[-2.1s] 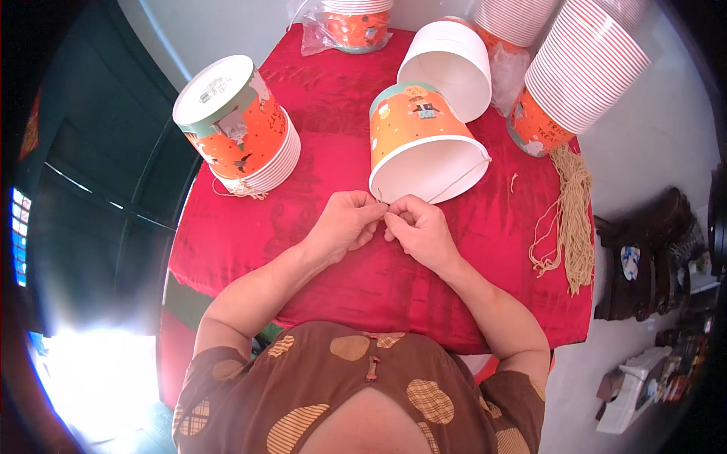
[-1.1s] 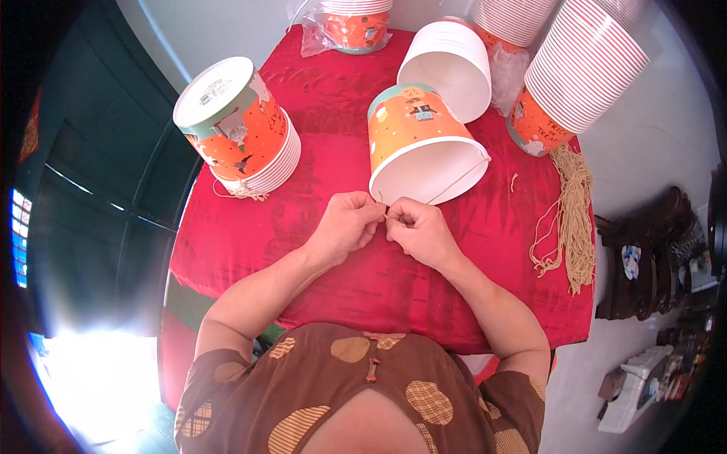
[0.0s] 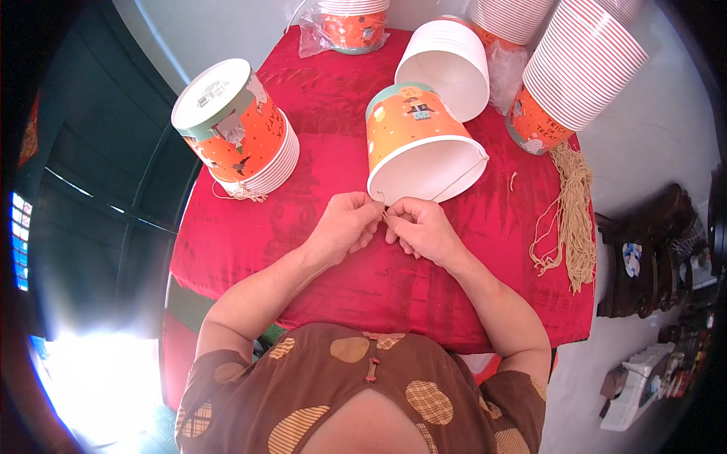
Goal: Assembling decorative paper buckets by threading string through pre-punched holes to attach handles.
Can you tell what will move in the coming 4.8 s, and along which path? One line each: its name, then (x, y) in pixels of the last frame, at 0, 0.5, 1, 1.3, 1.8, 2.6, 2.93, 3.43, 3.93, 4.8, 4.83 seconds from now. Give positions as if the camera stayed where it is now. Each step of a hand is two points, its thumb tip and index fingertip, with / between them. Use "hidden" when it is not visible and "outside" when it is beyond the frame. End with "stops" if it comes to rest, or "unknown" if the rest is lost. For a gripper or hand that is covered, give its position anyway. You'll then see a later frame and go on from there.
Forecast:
orange Halloween paper bucket: (420, 144) (420, 143) (417, 144) (416, 144) (413, 144) (407, 143) (404, 141) (408, 143) stops
tan twine handle: (451, 185) (449, 185) (447, 185) (447, 186) (443, 186) (436, 188) stops
left hand: (379, 202)/(378, 217) (382, 209)/(387, 209) (378, 216)/(381, 210) (378, 216)/(381, 210) (373, 212)/(375, 208) (383, 218)/(385, 218) (384, 216)/(387, 216) stops

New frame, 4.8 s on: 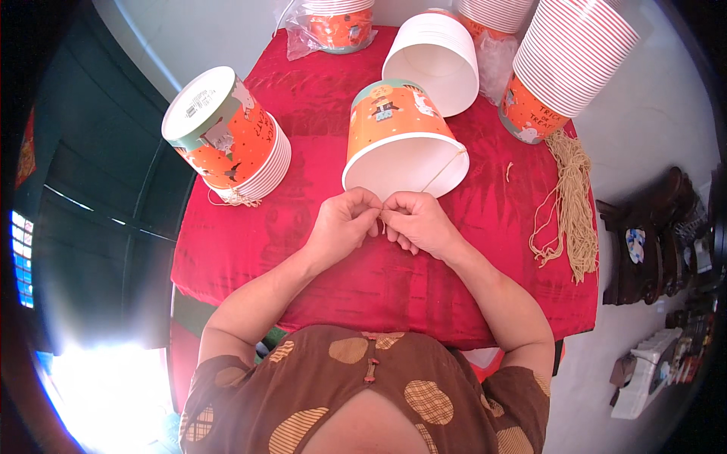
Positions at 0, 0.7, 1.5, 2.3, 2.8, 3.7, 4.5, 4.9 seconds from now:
left hand: (376, 211)/(379, 212) (372, 209)/(376, 208) (371, 212)/(375, 211) (371, 212)/(376, 212) (370, 212)/(371, 212) (377, 235)/(373, 237) (379, 242)/(369, 247) (384, 249)/(380, 248)

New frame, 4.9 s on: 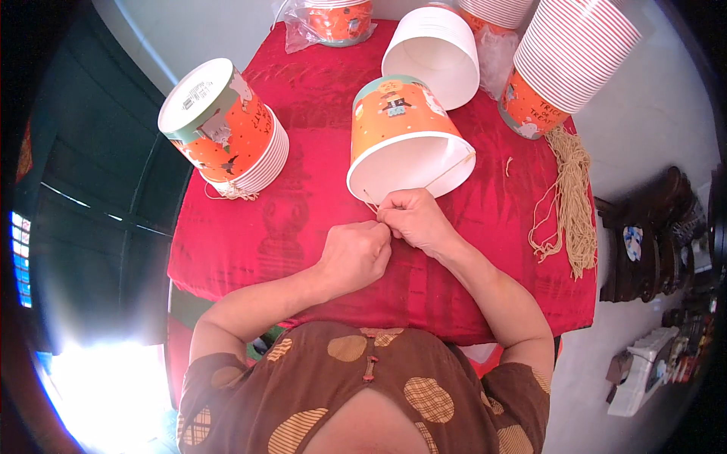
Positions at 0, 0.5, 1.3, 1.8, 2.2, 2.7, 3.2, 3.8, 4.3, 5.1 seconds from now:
orange Halloween paper bucket: (407, 137) (402, 140) (402, 140) (403, 140) (407, 140) (407, 142) (404, 143) (404, 123) (373, 26) (328, 30)
tan twine handle: (431, 184) (427, 191) (416, 192) (414, 195) (405, 212) (402, 228) (412, 222) (412, 214) (377, 174) (352, 145)
left hand: (383, 243)/(378, 242) (356, 215)/(362, 225) (375, 213)/(374, 229) (375, 213)/(374, 226) (363, 208)/(365, 221) (365, 202)/(350, 205) (362, 197)/(348, 203) (360, 184)/(348, 187) (246, 57)/(315, 49) (239, 38)/(284, 30)
right hand: (380, 214)/(380, 222) (395, 217)/(384, 208) (378, 229)/(380, 212) (383, 233)/(381, 216) (379, 253)/(369, 245) (381, 266)/(371, 265) (394, 258)/(379, 251) (462, 141)/(463, 143) (449, 58)/(430, 77) (436, 59)/(413, 59)

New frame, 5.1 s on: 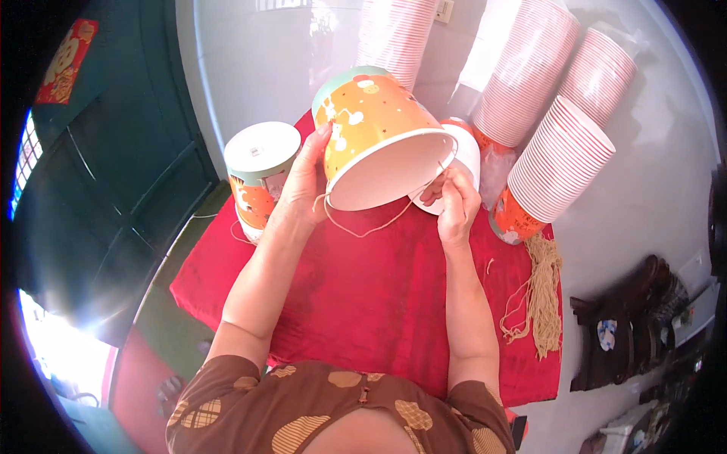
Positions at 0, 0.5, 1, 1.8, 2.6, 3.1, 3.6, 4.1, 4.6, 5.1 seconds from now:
orange Halloween paper bucket: (382, 138) (385, 140) (347, 125) (361, 143) (415, 152) (404, 200) (364, 148) (369, 157) (356, 150) (359, 148)
tan twine handle: (375, 230) (384, 230) (360, 206) (375, 218) (428, 233) (390, 227) (349, 222) (385, 225) (387, 216) (391, 219)
left hand: (324, 123)/(349, 125) (330, 126)/(348, 125) (345, 131)/(297, 116) (351, 137)/(296, 121) (346, 141)/(332, 119) (373, 228)/(370, 117) (363, 145)/(300, 121) (359, 147)/(303, 115) (316, 125)/(291, 120) (313, 124)/(285, 121)
right hand: (449, 177)/(433, 174) (461, 167)/(441, 172) (372, 216)/(369, 195) (377, 200)/(373, 206) (468, 170)/(452, 160) (429, 178)/(410, 171) (447, 168)/(414, 181) (434, 172)/(414, 172) (431, 184)/(423, 186) (400, 206)/(406, 205)

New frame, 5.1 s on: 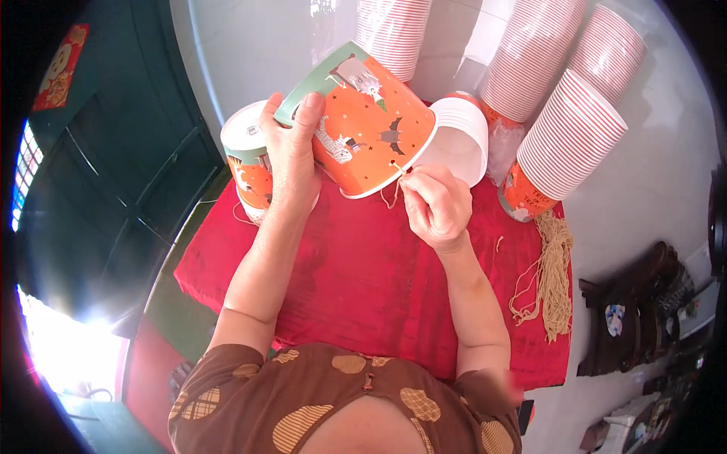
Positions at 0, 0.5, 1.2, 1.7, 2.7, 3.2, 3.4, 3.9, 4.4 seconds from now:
orange Halloween paper bucket: (360, 120) (361, 113) (290, 142) (138, 160) (248, 113) (259, 135) (262, 139) stops
tan twine handle: (394, 193) (413, 176) (336, 222) (187, 220) (262, 204) (266, 213) stops
left hand: (310, 97)/(283, 97) (315, 108)/(269, 90) (209, 136)/(207, 114) (101, 171)/(73, 161) (219, 104)/(211, 63) (247, 135)/(229, 82) (250, 138)/(233, 87) (249, 142)/(234, 88) (247, 145)/(236, 88)
right hand: (404, 180)/(410, 178) (429, 162)/(424, 167) (341, 239)/(345, 234) (338, 228)/(331, 218) (325, 247)/(329, 246) (326, 252)/(329, 251) stops

